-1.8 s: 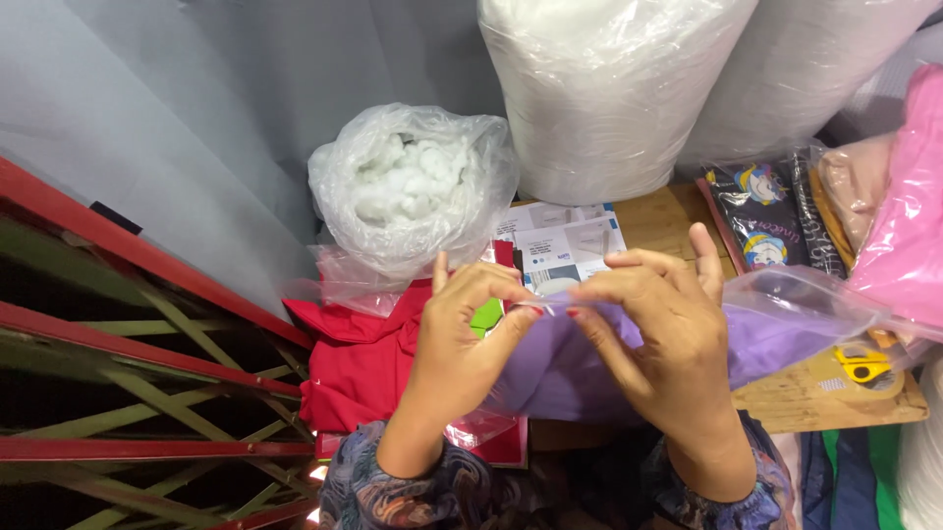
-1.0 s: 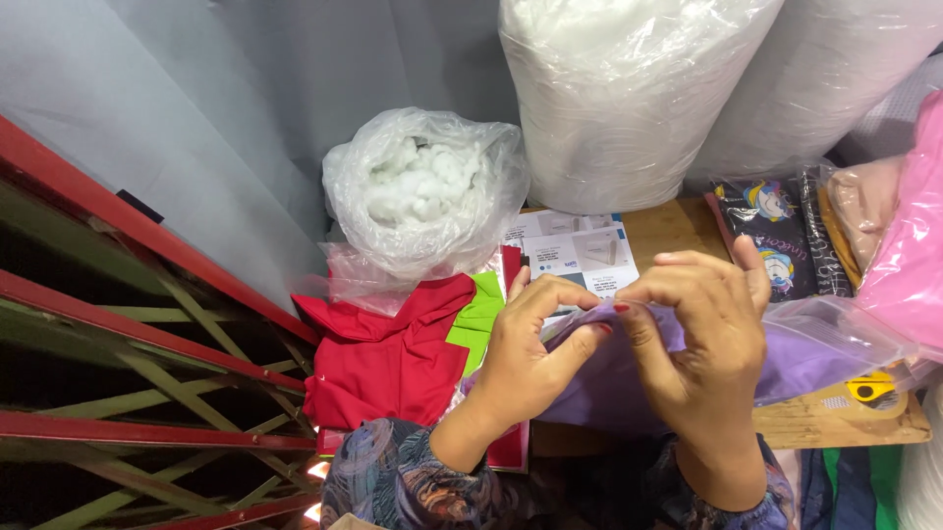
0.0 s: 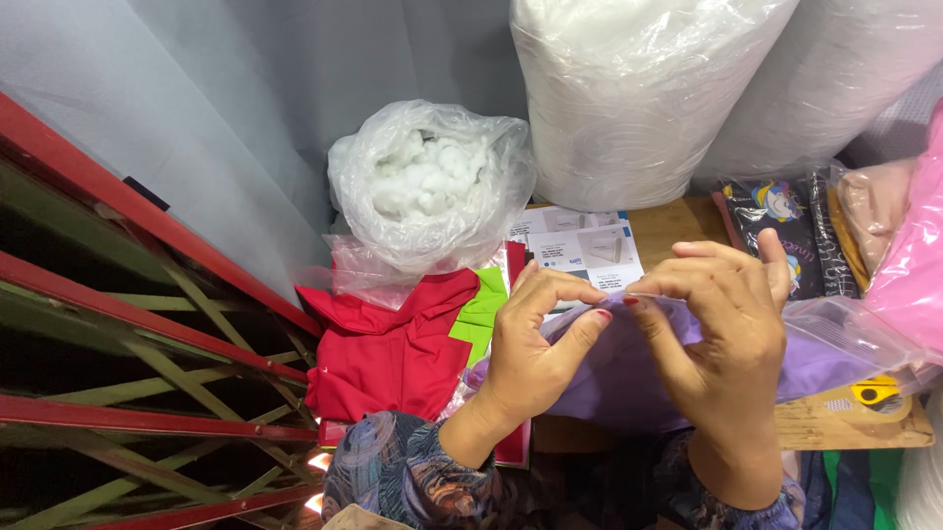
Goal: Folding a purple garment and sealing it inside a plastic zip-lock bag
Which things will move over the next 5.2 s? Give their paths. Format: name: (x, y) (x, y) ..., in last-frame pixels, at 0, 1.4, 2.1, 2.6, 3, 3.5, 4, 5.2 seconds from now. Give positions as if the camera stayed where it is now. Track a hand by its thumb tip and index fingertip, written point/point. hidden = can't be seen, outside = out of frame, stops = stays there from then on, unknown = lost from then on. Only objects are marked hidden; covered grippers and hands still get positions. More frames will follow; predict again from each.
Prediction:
clear zip-lock bag with purple garment inside: (685, 365) (681, 365) (686, 369) (684, 366) (693, 373) (681, 370) (623, 357) (558, 369)
left hand: (602, 319)/(597, 309) (594, 329)/(591, 315) (576, 339)/(572, 321) (572, 337)/(565, 317) (569, 341)/(565, 328) (530, 331)/(523, 326) (455, 296)/(452, 294) (533, 342)/(532, 329)
right hand: (628, 301)/(637, 293) (621, 326)/(634, 294) (616, 327)/(614, 307) (607, 331)/(611, 311) (581, 338)/(583, 331) (585, 328)/(600, 287) (617, 310)/(635, 260) (592, 339)/(589, 311)

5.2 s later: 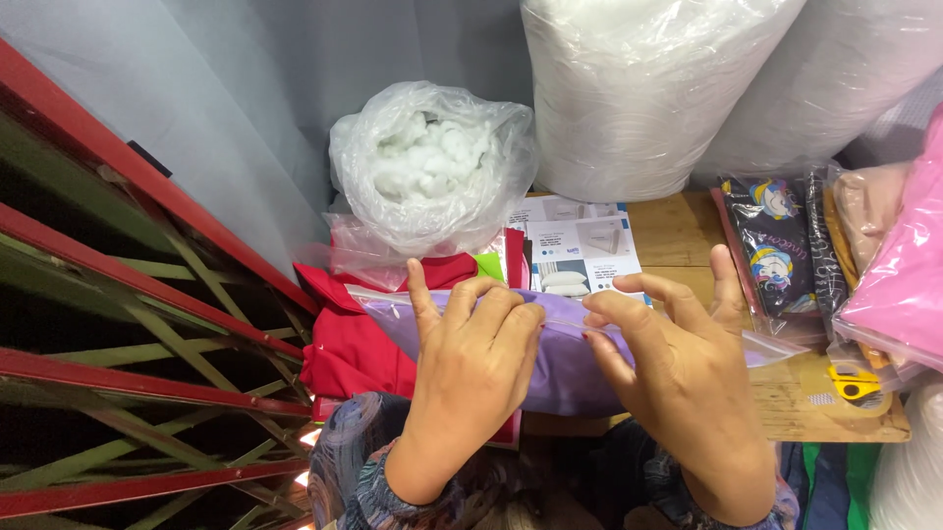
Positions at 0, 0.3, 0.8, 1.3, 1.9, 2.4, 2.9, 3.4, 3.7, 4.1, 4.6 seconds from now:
clear zip-lock bag with purple garment inside: (563, 350) (563, 352) (565, 352) (564, 352) (560, 353) (552, 355) (541, 353) (539, 352) (537, 352) stops
left hand: (540, 323)/(539, 309) (549, 325)/(552, 311) (553, 322)/(552, 313) (558, 329)/(559, 320) (562, 332)/(561, 325) (561, 328)/(560, 321) (561, 335)/(561, 324) (572, 333)/(569, 326) (571, 337)/(571, 330) (576, 335)/(575, 331) (578, 343)/(575, 335)
right hand: (597, 323)/(597, 294) (594, 320)/(596, 307) (596, 327)/(600, 311) (592, 327)/(592, 313) (589, 333)/(586, 316) (584, 333)/(580, 317) (612, 338)/(619, 312) (608, 335)/(612, 314) (607, 341)/(612, 315) (604, 341)/(607, 323) (626, 349)/(629, 316)

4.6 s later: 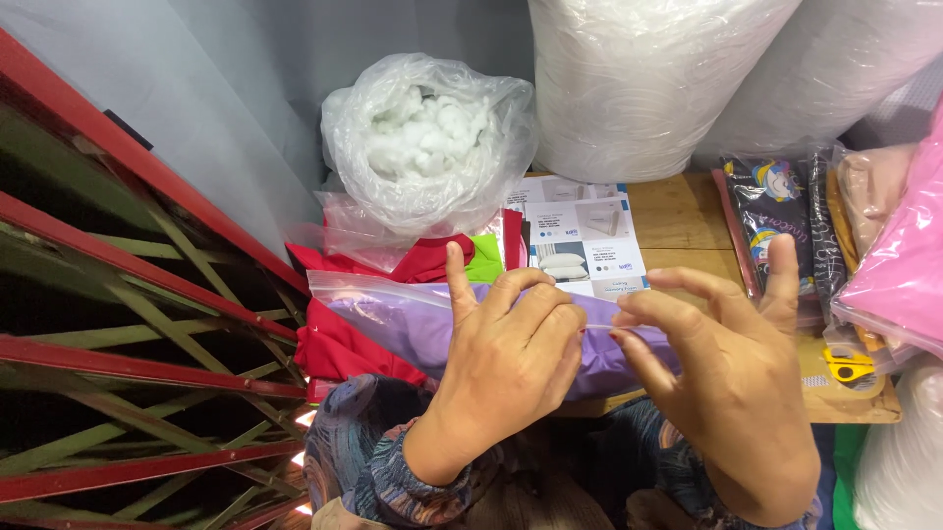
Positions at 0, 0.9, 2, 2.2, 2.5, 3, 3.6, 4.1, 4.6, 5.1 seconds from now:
clear zip-lock bag with purple garment inside: (533, 339) (530, 339) (529, 336) (530, 336) (533, 336) (531, 338) (533, 337) (512, 329) stops
left hand: (581, 325)/(579, 318) (584, 328)/(583, 322) (573, 314)/(580, 305) (574, 317)/(578, 312) (584, 319)/(584, 313) (578, 325)/(580, 313) (582, 326)/(578, 323) (579, 320)/(582, 319) (606, 333)/(609, 325) (612, 340)/(614, 335)
right hand: (630, 332)/(634, 298) (614, 333)/(615, 306) (627, 327)/(636, 308) (623, 332)/(625, 303) (618, 329)/(619, 308) (620, 334)/(631, 308) (640, 342)/(653, 308) (626, 319)/(627, 310) (647, 332)/(650, 324) (643, 344)/(644, 331)

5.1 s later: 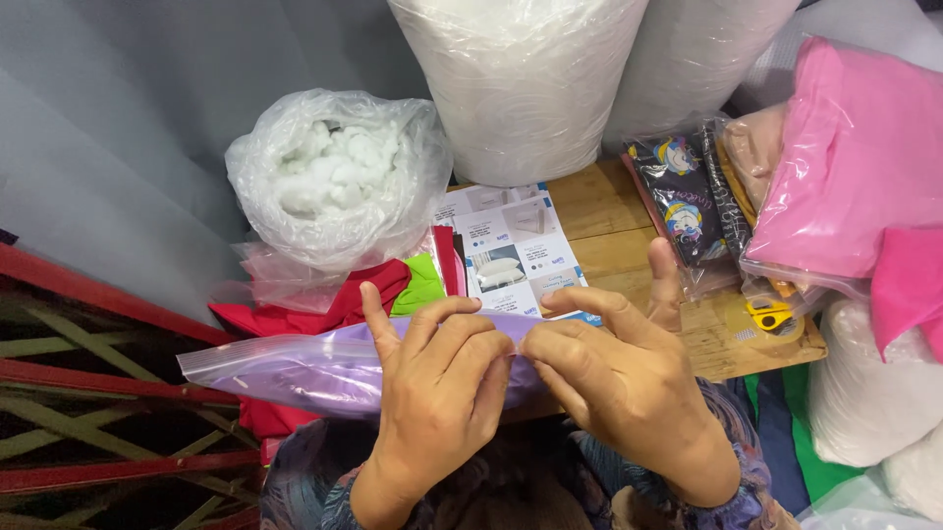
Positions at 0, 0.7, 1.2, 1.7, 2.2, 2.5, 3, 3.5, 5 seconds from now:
clear zip-lock bag with purple garment inside: (410, 365) (393, 368) (395, 370) (391, 371) (387, 373) (382, 377) (377, 380) (374, 383) (432, 345)
left hand: (510, 348)/(508, 345) (509, 342)/(508, 341) (517, 345)/(513, 342) (522, 359)/(506, 335) (512, 344)/(510, 341) (523, 352)/(518, 343) (526, 353)/(515, 347) (520, 352)/(515, 345) (477, 318)/(472, 301)
right hand: (539, 346)/(530, 336) (541, 343)/(535, 342) (550, 348)/(554, 341) (555, 337)/(564, 323) (556, 339)/(572, 320) (551, 351)/(553, 344) (550, 354)/(560, 348) (546, 359)/(568, 353) (554, 279)/(554, 289)

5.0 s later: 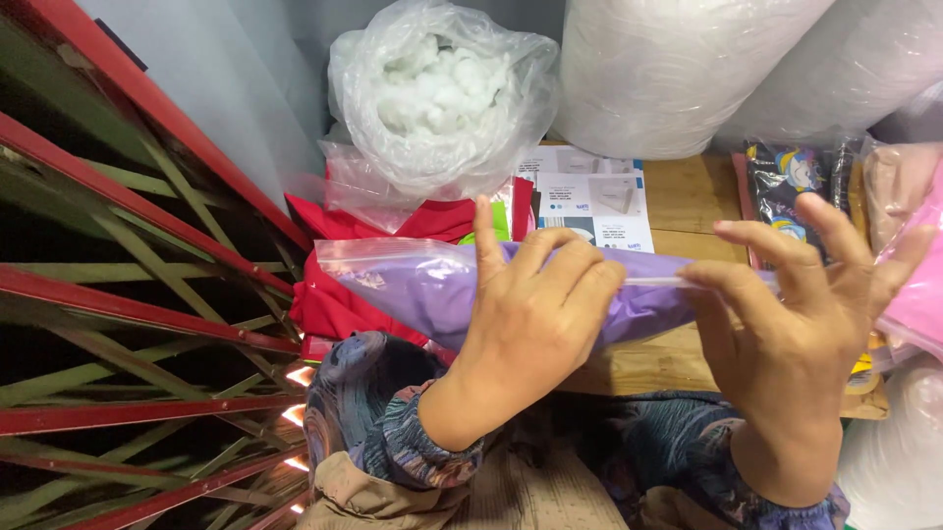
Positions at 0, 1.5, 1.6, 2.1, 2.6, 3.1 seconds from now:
clear zip-lock bag with purple garment inside: (542, 297) (621, 304) (629, 307) (630, 312) (535, 296) (489, 277)
left hand: (613, 283)/(616, 264) (597, 278)/(597, 263) (607, 287)/(607, 269) (606, 286)/(609, 270) (540, 261)/(525, 214) (494, 219)/(496, 207)
right hand: (691, 266)/(692, 277) (643, 279)/(657, 272) (634, 285)/(640, 281) (641, 279)/(642, 279) (705, 255)/(730, 262) (661, 360)/(674, 240)

